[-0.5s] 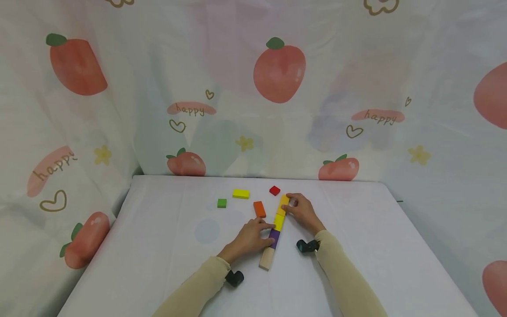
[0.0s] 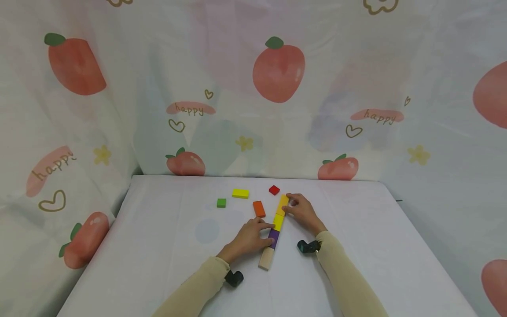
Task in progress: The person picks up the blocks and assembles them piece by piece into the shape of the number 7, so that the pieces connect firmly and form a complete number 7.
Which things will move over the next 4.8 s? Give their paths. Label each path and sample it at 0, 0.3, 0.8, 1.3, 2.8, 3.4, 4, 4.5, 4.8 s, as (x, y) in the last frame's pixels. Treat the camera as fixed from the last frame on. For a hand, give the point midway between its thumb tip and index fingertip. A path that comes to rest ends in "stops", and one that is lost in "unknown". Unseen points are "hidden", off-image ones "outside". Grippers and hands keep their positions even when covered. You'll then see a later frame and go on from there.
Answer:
left hand: (283, 233) (284, 233) (283, 226) (285, 219) stops
right hand: (294, 201) (294, 201) (294, 201) (294, 201) (296, 191) (289, 189) stops

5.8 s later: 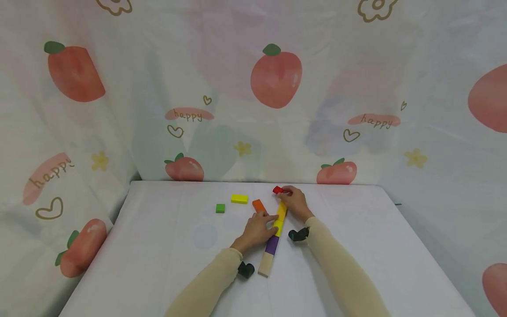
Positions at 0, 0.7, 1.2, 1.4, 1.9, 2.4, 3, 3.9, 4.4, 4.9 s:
small red square block: (277, 190) (283, 190) (290, 191) (291, 192) (294, 195) (290, 196) (289, 198) (284, 197) stops
right hand: (289, 192) (294, 191) (302, 191) (303, 193) (305, 194) (302, 196) (301, 196) (297, 195) stops

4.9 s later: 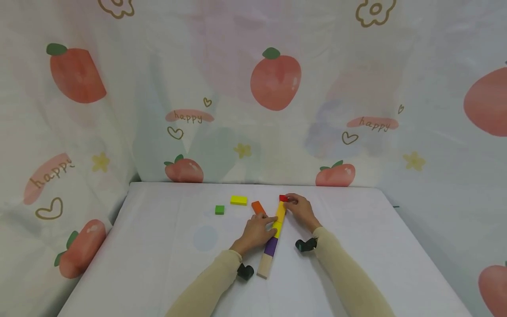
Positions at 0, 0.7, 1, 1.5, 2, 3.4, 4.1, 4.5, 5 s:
left hand: (286, 223) (285, 224) (286, 224) (284, 224) (278, 223) (264, 208) (266, 208) (267, 209) (265, 214)

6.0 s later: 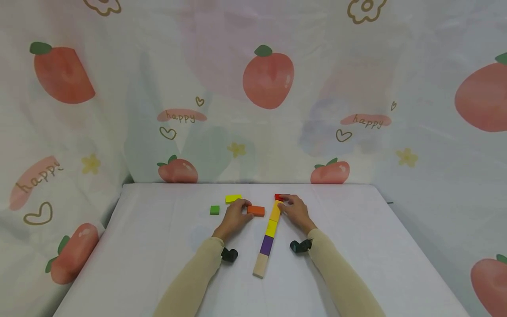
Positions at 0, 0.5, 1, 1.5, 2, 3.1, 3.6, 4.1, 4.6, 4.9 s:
orange rectangular block: (256, 210) (258, 206) (258, 200) (261, 199) (264, 199) stops
left hand: (261, 210) (263, 205) (264, 200) (266, 197) (269, 197) (271, 195) (271, 195) (271, 198) (270, 198) (266, 197)

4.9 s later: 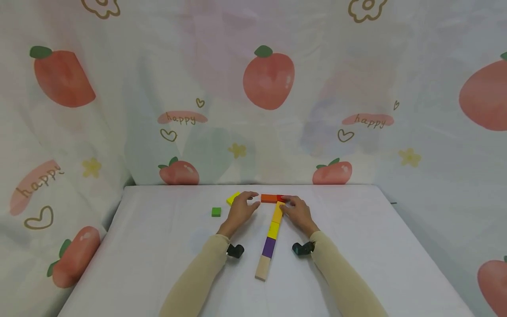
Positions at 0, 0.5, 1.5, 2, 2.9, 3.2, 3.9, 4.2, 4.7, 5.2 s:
left hand: (268, 198) (257, 196) (240, 197) (241, 201) (241, 201) (239, 201) (237, 200) (235, 199) (236, 196) (241, 194)

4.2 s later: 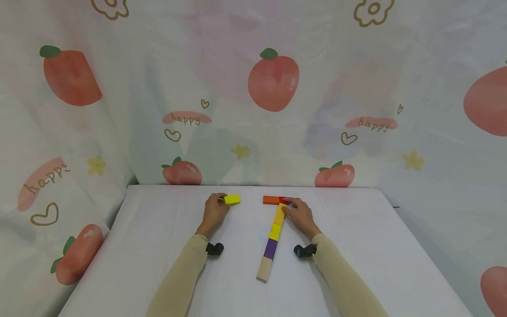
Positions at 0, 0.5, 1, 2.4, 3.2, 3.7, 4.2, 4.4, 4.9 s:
yellow rectangular block: (232, 200) (233, 198) (238, 195) (251, 197) (255, 198) stops
left hand: (237, 200) (238, 197) (243, 195) (256, 197) stops

